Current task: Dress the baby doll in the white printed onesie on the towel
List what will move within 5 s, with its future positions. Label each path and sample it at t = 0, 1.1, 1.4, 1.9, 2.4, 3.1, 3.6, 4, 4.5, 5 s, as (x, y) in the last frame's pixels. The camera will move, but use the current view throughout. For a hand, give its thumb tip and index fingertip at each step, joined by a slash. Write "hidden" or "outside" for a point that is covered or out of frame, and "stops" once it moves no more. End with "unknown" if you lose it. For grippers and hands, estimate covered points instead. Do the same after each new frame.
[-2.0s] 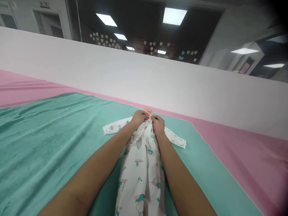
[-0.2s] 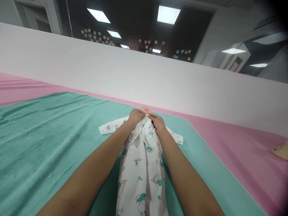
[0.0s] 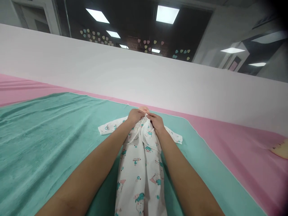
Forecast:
right hand: (147, 116)/(146, 114) (149, 114)/(147, 111) (148, 114)/(146, 113) (146, 117)/(148, 113) (146, 117)/(147, 114) (146, 116)/(147, 116) (147, 117)/(147, 119) (147, 117)/(147, 118) (147, 116)/(147, 115) (141, 123)/(144, 123)

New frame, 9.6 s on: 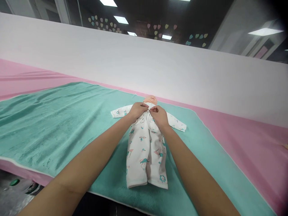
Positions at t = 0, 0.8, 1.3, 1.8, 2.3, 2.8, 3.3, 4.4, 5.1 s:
left hand: (148, 110)/(149, 109) (150, 110)/(149, 108) (150, 110)/(151, 110) (148, 107)/(150, 109) (149, 111)/(148, 114) (149, 117)/(147, 118) (151, 116)/(150, 117) (150, 117)/(149, 117) (150, 118)/(148, 118)
right hand: (151, 111)/(151, 110) (152, 112)/(152, 111) (153, 112)/(152, 111) (151, 110)/(152, 113) (150, 120)/(150, 120) (152, 117)/(151, 118) (152, 117)/(151, 119) (152, 119)/(153, 117) (148, 120)/(151, 118)

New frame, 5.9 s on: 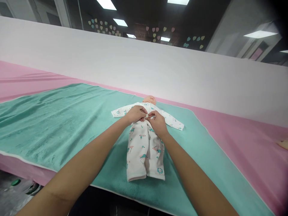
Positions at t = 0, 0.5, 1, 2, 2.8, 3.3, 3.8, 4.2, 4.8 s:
left hand: (145, 117)/(147, 115) (146, 115)/(144, 111) (146, 115)/(144, 112) (141, 111)/(142, 110) (116, 112)/(115, 109) (110, 108)/(109, 105) (115, 110)/(117, 105) (122, 114)/(119, 107) (123, 113)/(121, 109)
right hand: (147, 118)/(149, 116) (147, 115)/(148, 117) (149, 115)/(149, 117) (155, 117)/(151, 116) (181, 123)/(183, 123) (190, 122)/(192, 120) (186, 121)/(186, 120) (169, 124)/(172, 117) (172, 122)/(171, 118)

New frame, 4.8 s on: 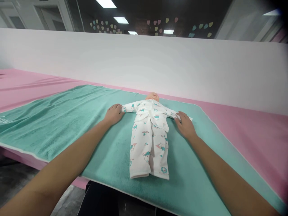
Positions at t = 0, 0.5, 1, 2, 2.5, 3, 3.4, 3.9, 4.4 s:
white printed baby onesie: (150, 124) (150, 125) (151, 123) (150, 124) (149, 124) (148, 126) (152, 130) (153, 134) (151, 132)
left hand: (125, 112)/(124, 107) (141, 123)/(141, 120) (148, 122)/(148, 123) (131, 114)/(129, 119) (142, 119)/(143, 119) (142, 124)/(138, 129) (146, 177)/(151, 166) (136, 175)/(143, 172) (134, 207)/(144, 205)
right hand: (176, 118)/(175, 114) (155, 129)/(159, 129) (162, 121)/(161, 123) (157, 124)/(153, 124) (160, 123)/(158, 120) (155, 139)/(152, 138) (156, 181)/(149, 166) (162, 188)/(147, 183) (168, 209)/(154, 196)

